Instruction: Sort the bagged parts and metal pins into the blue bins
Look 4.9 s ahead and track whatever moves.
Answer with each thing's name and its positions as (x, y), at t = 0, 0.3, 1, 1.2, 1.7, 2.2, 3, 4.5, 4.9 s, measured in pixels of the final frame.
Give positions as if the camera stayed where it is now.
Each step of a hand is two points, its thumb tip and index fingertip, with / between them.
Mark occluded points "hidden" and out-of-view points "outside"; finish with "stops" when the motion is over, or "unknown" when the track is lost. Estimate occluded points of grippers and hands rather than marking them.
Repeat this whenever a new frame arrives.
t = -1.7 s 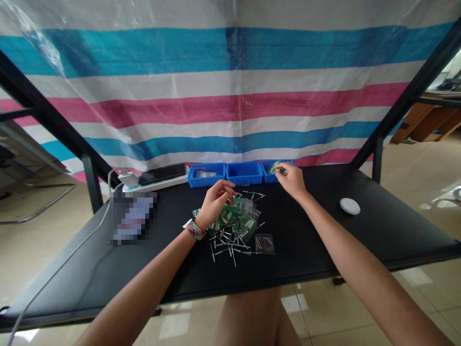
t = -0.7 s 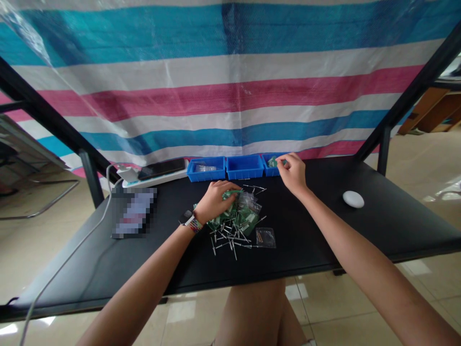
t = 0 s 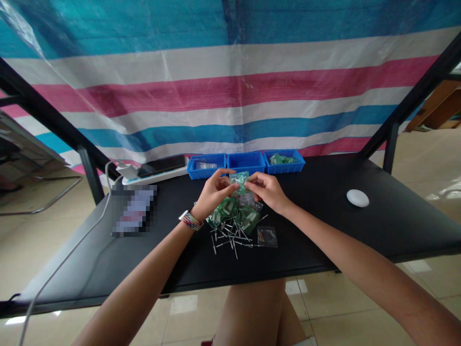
bag of green parts: (240, 182) (240, 181) (243, 180) (242, 175) (242, 176) (289, 156) (281, 158) stops
left hand: (242, 187)/(237, 175) (240, 186)/(236, 177) (234, 180)/(237, 179) (236, 182)/(236, 174) (236, 184)/(235, 173) (230, 179)/(231, 171) (233, 183)/(235, 182) (230, 173)/(221, 184) (227, 170)/(221, 184)
right hand: (242, 186)/(248, 187) (243, 184)/(249, 186) (252, 178)/(248, 178) (252, 176)/(250, 180) (250, 178)/(248, 183) (295, 158)/(292, 158) (292, 161)/(288, 161) (237, 201)/(237, 187) (237, 200)/(235, 195)

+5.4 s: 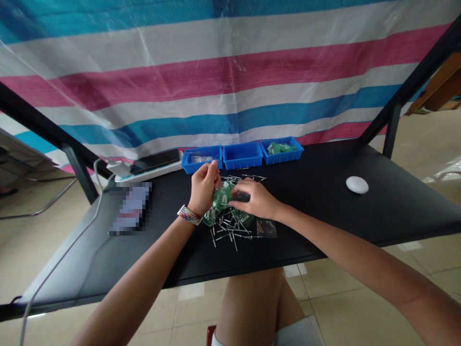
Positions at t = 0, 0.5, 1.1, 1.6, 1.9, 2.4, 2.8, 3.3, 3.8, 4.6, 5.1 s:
bag of green parts: (238, 199) (240, 181) (239, 174) (237, 173) (240, 170) (238, 167) (241, 168) (275, 146) (273, 148) (278, 148) (278, 148)
left hand: (219, 159)/(217, 176) (243, 181)/(238, 186) (240, 180)/(234, 180) (235, 173)/(228, 178) (230, 173)/(229, 177) (235, 176)/(231, 180) (238, 178)/(236, 180) (235, 176)/(236, 176) (231, 175)/(233, 176) (247, 204)/(247, 201) (243, 202)/(248, 203)
right hand: (229, 203)/(234, 200) (244, 172)/(245, 176) (246, 170)/(248, 173) (246, 171)/(246, 172) (249, 170)/(245, 170) (247, 167)/(251, 165) (247, 169)/(245, 167) (285, 146)/(279, 140) (279, 151)/(276, 145) (253, 177)/(248, 182) (251, 179)/(247, 184)

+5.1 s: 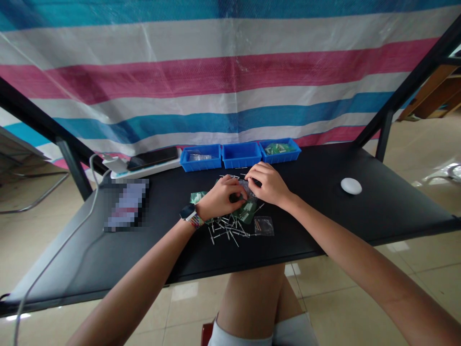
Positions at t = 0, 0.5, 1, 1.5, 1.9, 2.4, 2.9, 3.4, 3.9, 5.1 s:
bag of green parts: hidden (235, 193) (238, 182) (241, 177) (240, 171) (242, 169) (243, 173) (243, 174) (243, 177) (273, 149)
left hand: (242, 201)/(246, 201) (239, 192)/(240, 192) (233, 172)/(230, 170) (239, 177)/(232, 177) (233, 172)/(234, 170) (237, 177)/(231, 159) (238, 176)/(233, 178) (240, 177)/(233, 184) (240, 179)/(236, 188) (242, 186)/(242, 189)
right hand: (249, 178)/(246, 183) (250, 177)/(246, 182) (242, 180)/(242, 173) (246, 173)/(249, 174) (249, 169)/(248, 169) (245, 173)/(247, 160) (244, 174)/(243, 173) (244, 175)/(243, 175) (240, 180)/(240, 178) (275, 156)/(266, 147)

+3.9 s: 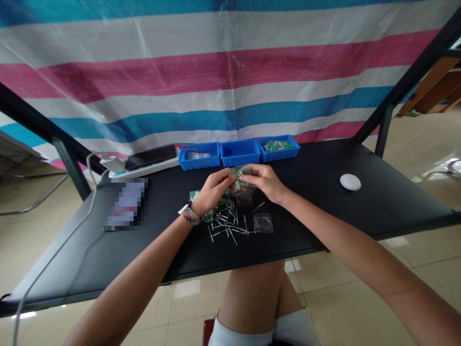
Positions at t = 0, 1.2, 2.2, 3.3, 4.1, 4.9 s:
bag of green parts: (241, 174) (271, 147) (276, 145) stops
bag of green parts: hidden hidden (218, 185) (239, 172) (238, 172) (237, 163)
left hand: (238, 177)/(235, 186) (241, 183)/(240, 187) (225, 191)/(226, 189) (235, 179)/(230, 177) (232, 172)/(226, 176) (231, 171)/(226, 165)
right hand: (238, 177)/(239, 176) (273, 153)/(265, 144) (247, 177)/(236, 178) (242, 173)/(236, 168) (241, 172)/(236, 170) (247, 172)/(233, 168)

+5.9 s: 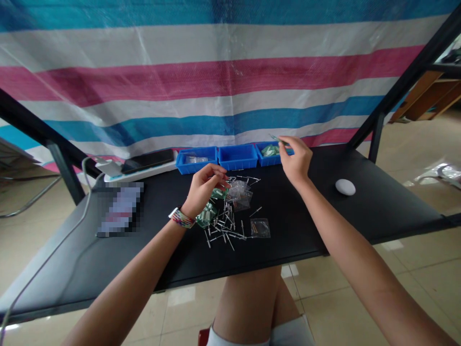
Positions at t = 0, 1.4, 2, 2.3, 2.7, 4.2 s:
bag of green parts: (277, 139) (269, 152) (271, 150) (276, 150) stops
bag of green parts: hidden (218, 187) (218, 191) (220, 186) (229, 180) (237, 176)
left hand: (225, 174)/(225, 173) (223, 189)/(225, 185) (223, 183)/(222, 179) (221, 176)/(216, 172) (226, 174)/(221, 170) (234, 179)/(229, 180)
right hand: (280, 146)/(273, 141) (275, 159)/(265, 152) (272, 161)/(263, 158) (249, 175)/(243, 176) (230, 189)/(230, 181) (239, 176)/(239, 177)

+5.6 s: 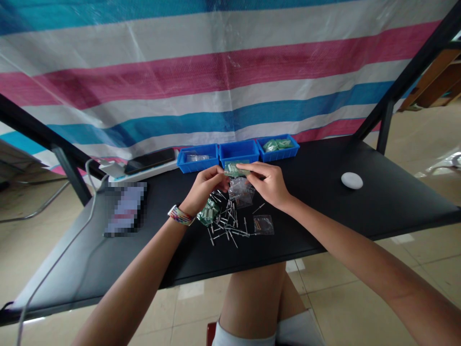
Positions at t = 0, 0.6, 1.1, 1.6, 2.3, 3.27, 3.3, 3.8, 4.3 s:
bag of green parts: (236, 169) (236, 169) (235, 171) (240, 168) (270, 146) (277, 144) stops
clear bag of small metal parts: hidden hidden hidden hidden (240, 186) (240, 186) (239, 185) (234, 177) (238, 178)
left hand: (229, 173)/(224, 179) (234, 176)/(229, 178) (237, 179)/(231, 178) (236, 177)/(232, 170) (231, 177)/(232, 172) (235, 187)/(237, 191) (235, 186)/(236, 189) (228, 168)/(228, 172) (237, 177)/(232, 177)
right hand: (245, 173)/(235, 170) (245, 169)/(239, 153) (238, 174)/(239, 174) (244, 166)/(243, 165) (267, 157)/(262, 148) (260, 161)/(253, 155) (258, 162)/(251, 157) (238, 181)/(235, 180) (240, 176)/(239, 174)

